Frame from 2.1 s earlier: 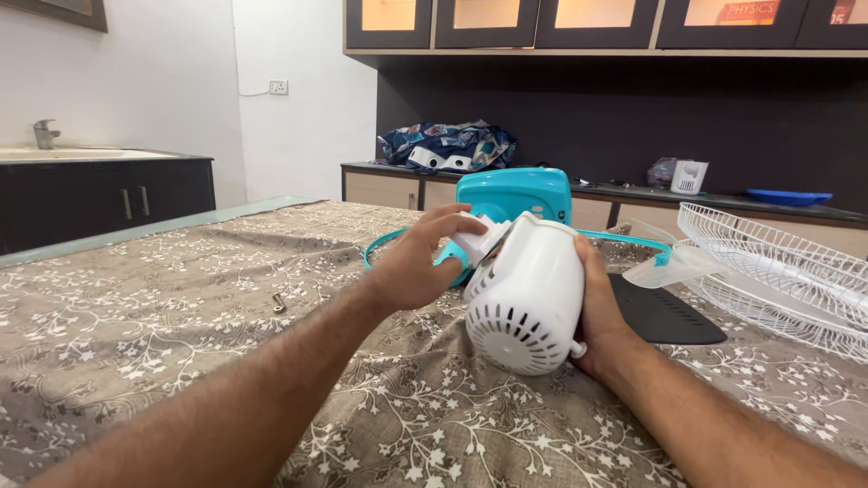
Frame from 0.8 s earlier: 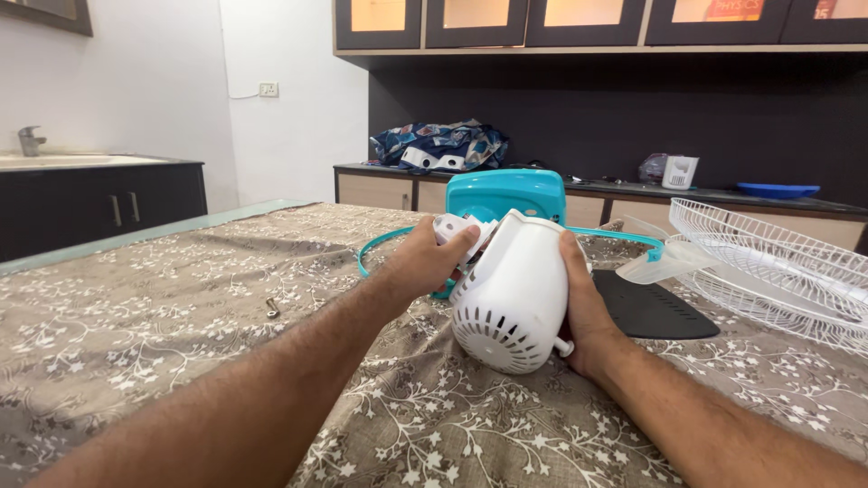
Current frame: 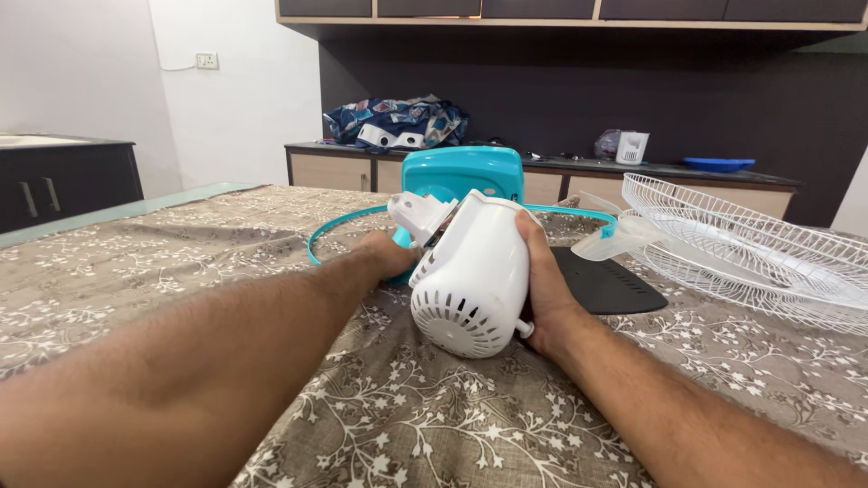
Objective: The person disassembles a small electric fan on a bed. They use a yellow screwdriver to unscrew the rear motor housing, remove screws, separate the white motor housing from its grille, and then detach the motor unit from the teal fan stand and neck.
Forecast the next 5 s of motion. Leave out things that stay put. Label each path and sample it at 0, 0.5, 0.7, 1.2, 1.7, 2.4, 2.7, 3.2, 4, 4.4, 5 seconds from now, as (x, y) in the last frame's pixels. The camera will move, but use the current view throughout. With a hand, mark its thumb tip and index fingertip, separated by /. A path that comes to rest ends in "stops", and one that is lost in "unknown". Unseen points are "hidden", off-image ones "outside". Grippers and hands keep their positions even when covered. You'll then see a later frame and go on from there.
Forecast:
white fan motor housing: (472, 278) (469, 280) (471, 280) (469, 279) (462, 274) (456, 274) (459, 277) (448, 278) (363, 279) (359, 257) (359, 292)
teal fan stand: (458, 182) (376, 149) (326, 143) (262, 163) (280, 174) (283, 133) (268, 149) (296, 162) (406, 163) (476, 179) (495, 179)
left hand: (422, 252)/(387, 252) (362, 196)/(370, 214) (363, 187)/(375, 202) (364, 180)/(372, 198) (372, 173)/(380, 191) (398, 191)/(359, 218) (406, 197)/(356, 224) (400, 195)/(371, 225) (408, 192)/(410, 213) (431, 203)/(423, 229) (437, 215)/(422, 237)
right hand: (525, 212)/(476, 232) (519, 217)/(475, 237) (520, 218)/(474, 239) (518, 218)/(476, 240) (507, 214)/(480, 239) (503, 216)/(493, 240) (506, 218)/(490, 244) (494, 214)/(472, 248) (418, 246)/(389, 259) (348, 232)/(318, 250) (469, 233)/(473, 269)

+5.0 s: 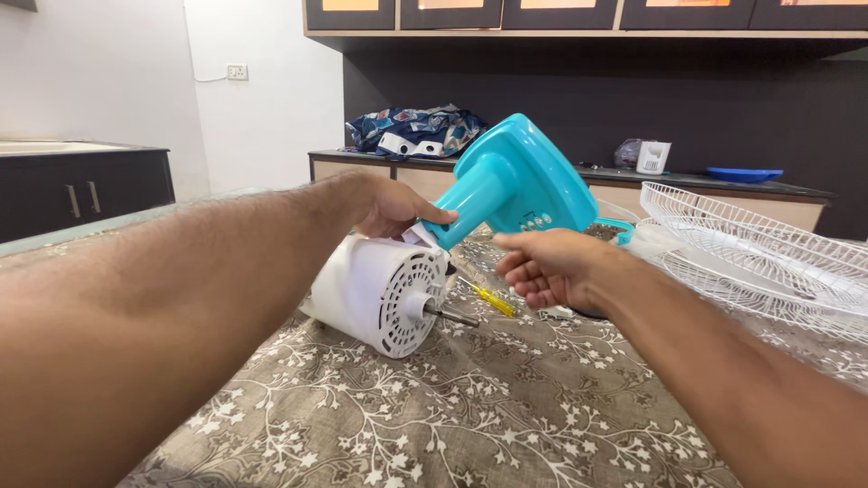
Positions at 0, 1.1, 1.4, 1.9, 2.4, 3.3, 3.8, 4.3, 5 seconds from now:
white fan motor housing: (380, 293) (391, 298) (394, 282) (362, 262) (336, 240) (346, 266) (354, 285) (349, 277) (339, 283)
teal fan stand: (515, 183) (537, 207) (545, 202) (557, 201) (540, 212) (549, 210) (571, 223) (579, 234) (598, 248)
left hand: (457, 218)/(442, 240) (396, 235)/(323, 252) (417, 268)/(340, 223) (377, 257)/(371, 213) (434, 262)/(421, 254) (437, 258)/(414, 241) (434, 259)/(422, 231) (439, 264)/(424, 246) (395, 290)/(382, 263)
right hand: (489, 235)/(492, 271) (461, 228)/(436, 251) (467, 223)/(450, 246) (460, 225)/(438, 242) (440, 234)/(422, 255) (628, 225)/(623, 242) (597, 212)/(665, 252) (479, 218)/(466, 256) (495, 232)/(487, 250)

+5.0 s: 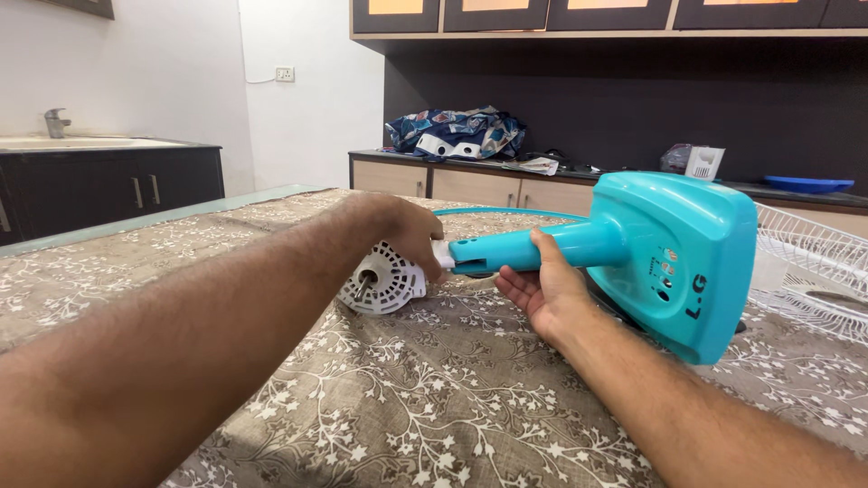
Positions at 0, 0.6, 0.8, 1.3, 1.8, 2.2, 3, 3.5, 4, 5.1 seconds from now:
teal fan stand: (644, 255) (653, 249) (658, 248) (643, 241) (643, 234) (621, 191) (607, 165) (597, 154) (594, 143) (652, 261)
yellow screwdriver: (561, 301) (561, 301) (561, 301) (561, 301) (561, 301) (561, 301) (526, 298) (528, 296) (528, 296) hidden
left hand: (434, 286)/(422, 259) (443, 273)/(429, 234) (445, 272)/(428, 234) (462, 276)/(444, 231) (483, 265)/(459, 229) (481, 246)/(449, 228) (474, 234)/(443, 219) (465, 226)/(436, 216) (464, 224)/(435, 214) (475, 232)/(466, 220)
right hand: (536, 233)/(526, 251) (542, 223)/(529, 243) (545, 221)/(532, 242) (532, 223)/(520, 241) (549, 218)/(518, 242) (564, 272)/(558, 262) (553, 292)/(537, 277) (619, 282)/(606, 291) (603, 291)/(590, 290) (484, 229)/(456, 256)

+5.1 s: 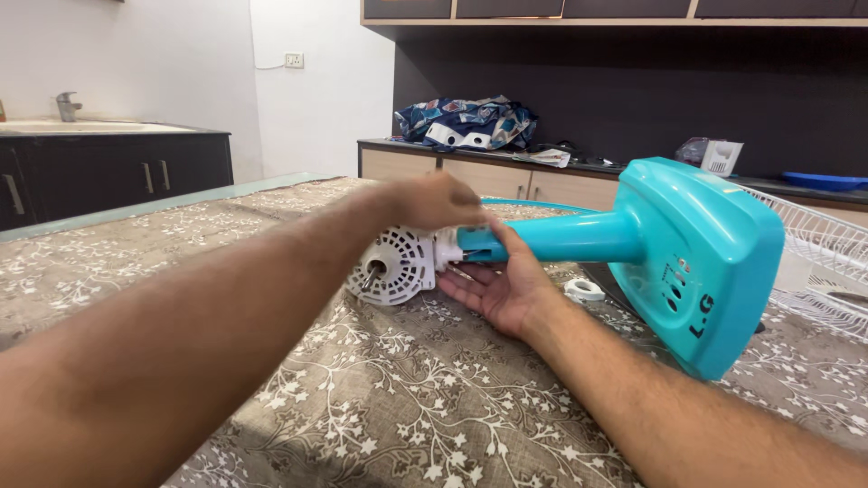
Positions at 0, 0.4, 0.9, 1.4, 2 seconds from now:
small metal bolt: hidden (298, 277) (380, 253) (474, 226) hidden
left hand: (484, 221)/(475, 210) (309, 273)/(290, 281) (342, 182)/(332, 187) (472, 218)/(470, 218) (468, 222)/(467, 218)
right hand: (494, 219)/(465, 246) (498, 224)/(465, 252) (522, 216)/(480, 244) (528, 213)/(482, 241) (527, 212)/(479, 237)

